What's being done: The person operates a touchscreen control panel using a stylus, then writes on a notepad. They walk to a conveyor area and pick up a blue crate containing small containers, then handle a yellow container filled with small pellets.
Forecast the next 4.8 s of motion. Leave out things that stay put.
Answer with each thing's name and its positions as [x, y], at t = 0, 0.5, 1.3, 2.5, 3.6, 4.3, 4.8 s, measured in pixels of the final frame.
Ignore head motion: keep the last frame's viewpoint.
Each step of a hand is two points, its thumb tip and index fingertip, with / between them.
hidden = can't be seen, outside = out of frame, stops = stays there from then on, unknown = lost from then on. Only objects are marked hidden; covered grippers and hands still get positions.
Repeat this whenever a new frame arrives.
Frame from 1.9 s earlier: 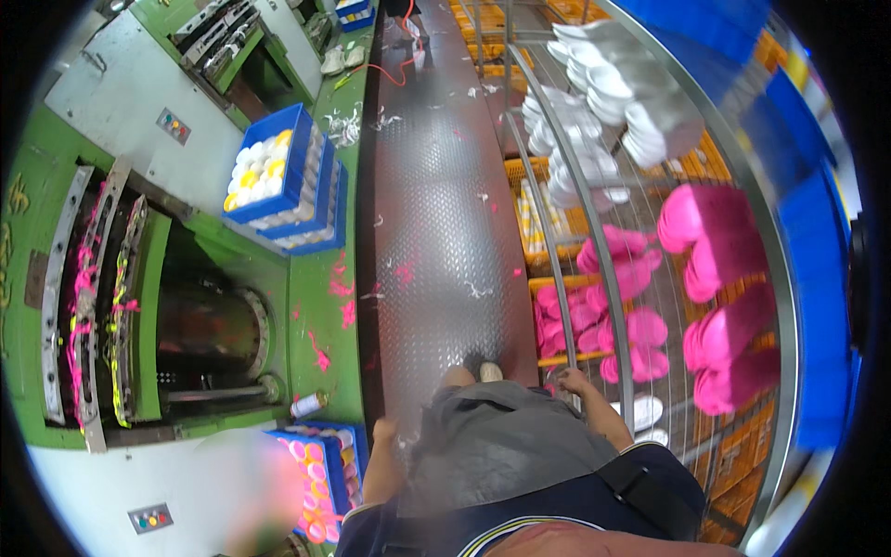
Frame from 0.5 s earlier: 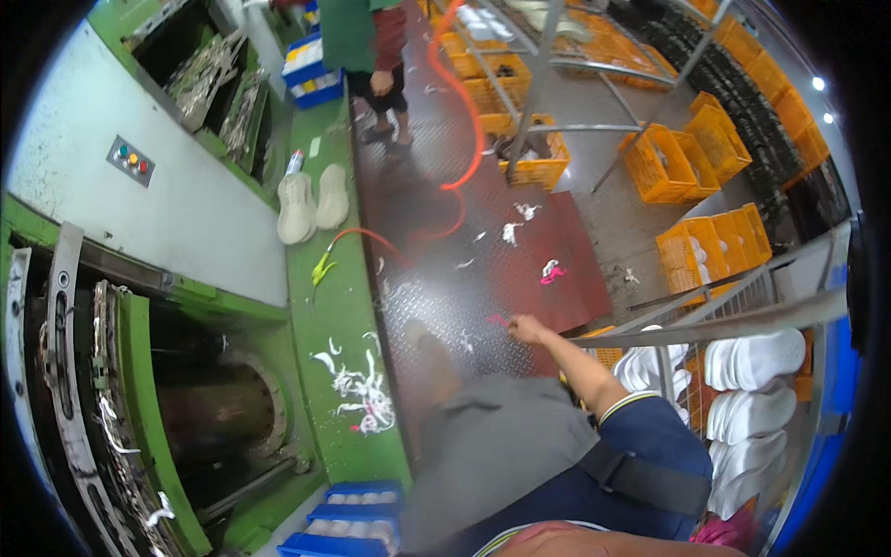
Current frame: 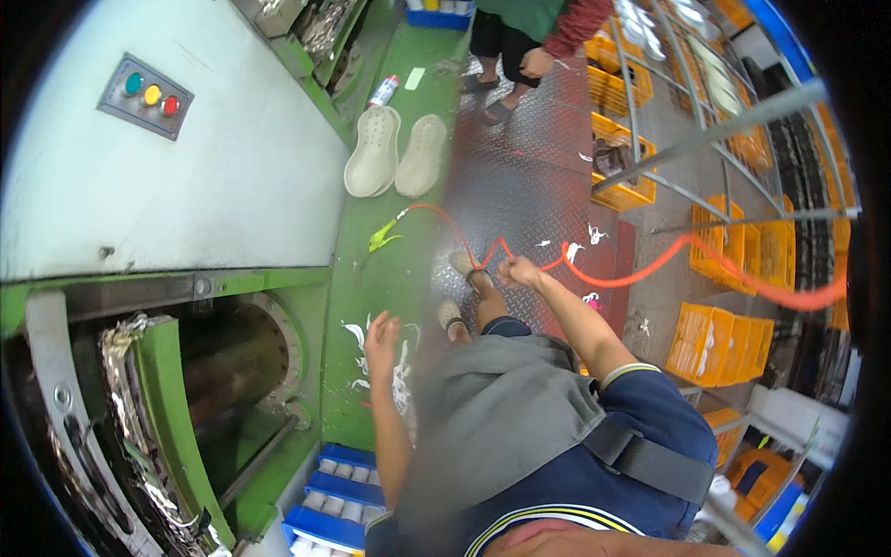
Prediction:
beige clog shoe: [420, 155] [421, 156] [371, 158] stops
left hand: [391, 326]/[385, 315] [444, 434]/[443, 439] [439, 384]/[439, 388] [422, 327]/[421, 330] [501, 236]/[471, 221] [534, 170]/[523, 163] [523, 152]/[518, 154]
right hand: [498, 268]/[497, 270] [421, 201]/[423, 206] [384, 213]/[385, 212] [559, 304]/[561, 302] [634, 305]/[635, 307] [643, 179]/[639, 177] [651, 86]/[647, 85]

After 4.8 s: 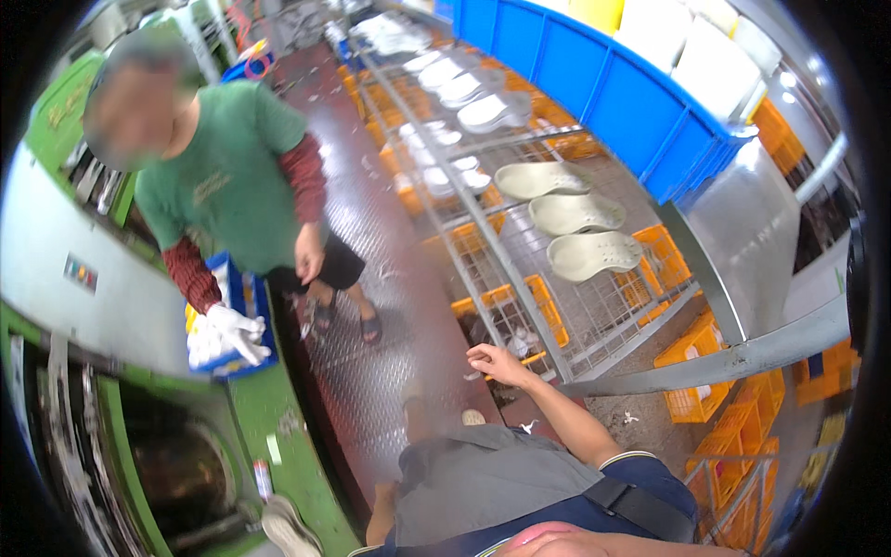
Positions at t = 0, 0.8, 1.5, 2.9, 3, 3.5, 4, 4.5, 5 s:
blue crate of pellet cups: [606, 84] [606, 84] [606, 84] [606, 84] [606, 84] [584, 104] [624, 136] [610, 94] [602, 81]
left hand: [395, 476]/[394, 474] [370, 379]/[371, 383] [353, 384]/[353, 389] [379, 287]/[378, 285] [409, 214]/[411, 207] outside [486, 53]/[520, 24] [495, 69]/[525, 9] [494, 53]/outside
right hand: [471, 361]/[468, 353] outside outside outside [536, 29]/[561, 6] [702, 172]/[783, 204] [740, 242]/[801, 287] unknown

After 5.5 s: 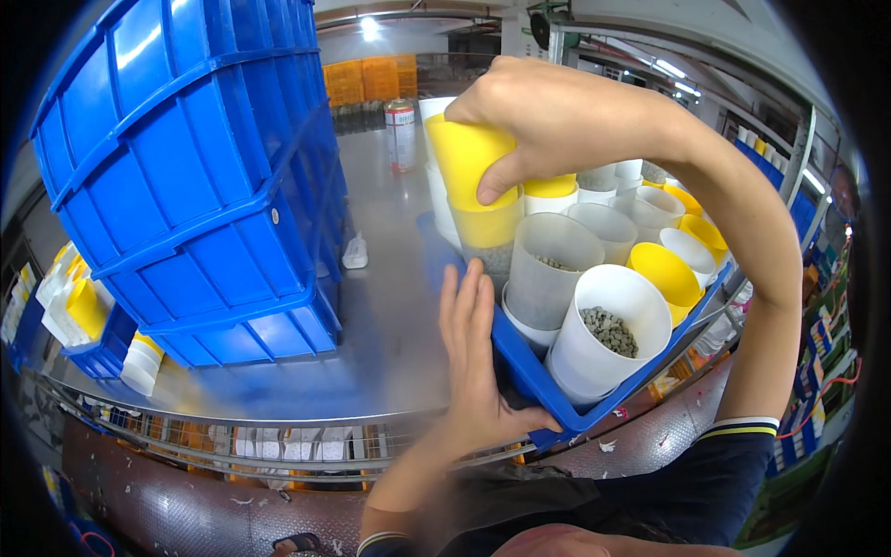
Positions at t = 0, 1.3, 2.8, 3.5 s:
yellow pellet cup nested in a translucent cup: [476, 170] [336, 161] [457, 477] [450, 469]
left hand: [577, 420]/[482, 278] [411, 259]/[308, 162] [490, 510]/[424, 478] [479, 506]/[424, 469]
right hand: [495, 194]/[484, 141] [402, 170]/[403, 71] [501, 516]/[501, 511] outside

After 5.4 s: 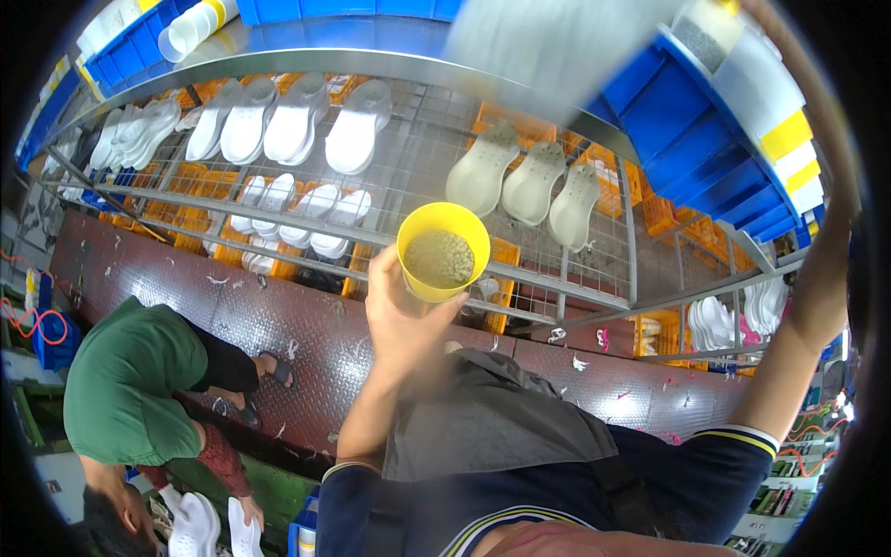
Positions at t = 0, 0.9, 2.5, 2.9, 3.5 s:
yellow pellet cup nested in a translucent cup: [443, 252] [381, 326] [407, 291] [434, 258] [416, 307]
translucent pellet cup: hidden [396, 313] [412, 246] [439, 205] [419, 278]
white pellet cup: hidden hidden outside outside [437, 222]
left hand: [461, 296]/[408, 240] [407, 334]/[358, 310] [440, 300]/[411, 262] [451, 285]/[418, 232] [440, 302]/[405, 271]

